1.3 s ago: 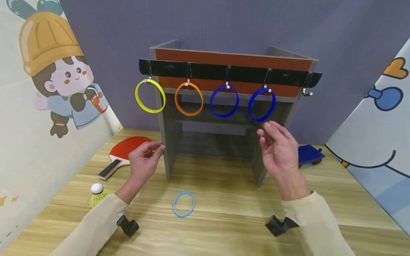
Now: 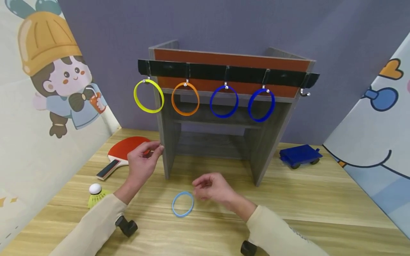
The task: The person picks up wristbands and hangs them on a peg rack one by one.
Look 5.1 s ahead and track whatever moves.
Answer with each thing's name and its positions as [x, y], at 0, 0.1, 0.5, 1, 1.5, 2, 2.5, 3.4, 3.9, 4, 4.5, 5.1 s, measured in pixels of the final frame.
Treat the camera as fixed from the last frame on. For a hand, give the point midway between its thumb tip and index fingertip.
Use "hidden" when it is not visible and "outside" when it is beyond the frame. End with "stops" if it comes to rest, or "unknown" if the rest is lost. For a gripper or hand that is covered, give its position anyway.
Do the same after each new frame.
light blue wristband: [183, 204] [183, 204] [183, 204] [182, 205] [187, 209] [197, 207] [212, 196] [257, 156] [287, 131] [292, 125] [305, 109] [309, 99]
right hand: [195, 193] [194, 195] [190, 199] [193, 201] [199, 203] [209, 201] [228, 191] [279, 154] [312, 134] [317, 130] [329, 115] [330, 108]

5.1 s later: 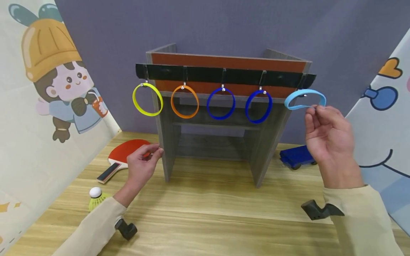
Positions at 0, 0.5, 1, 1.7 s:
light blue wristband: [305, 100] [300, 101] [295, 105] [294, 106]
right hand: [326, 107] [318, 109] [310, 115] [297, 133]

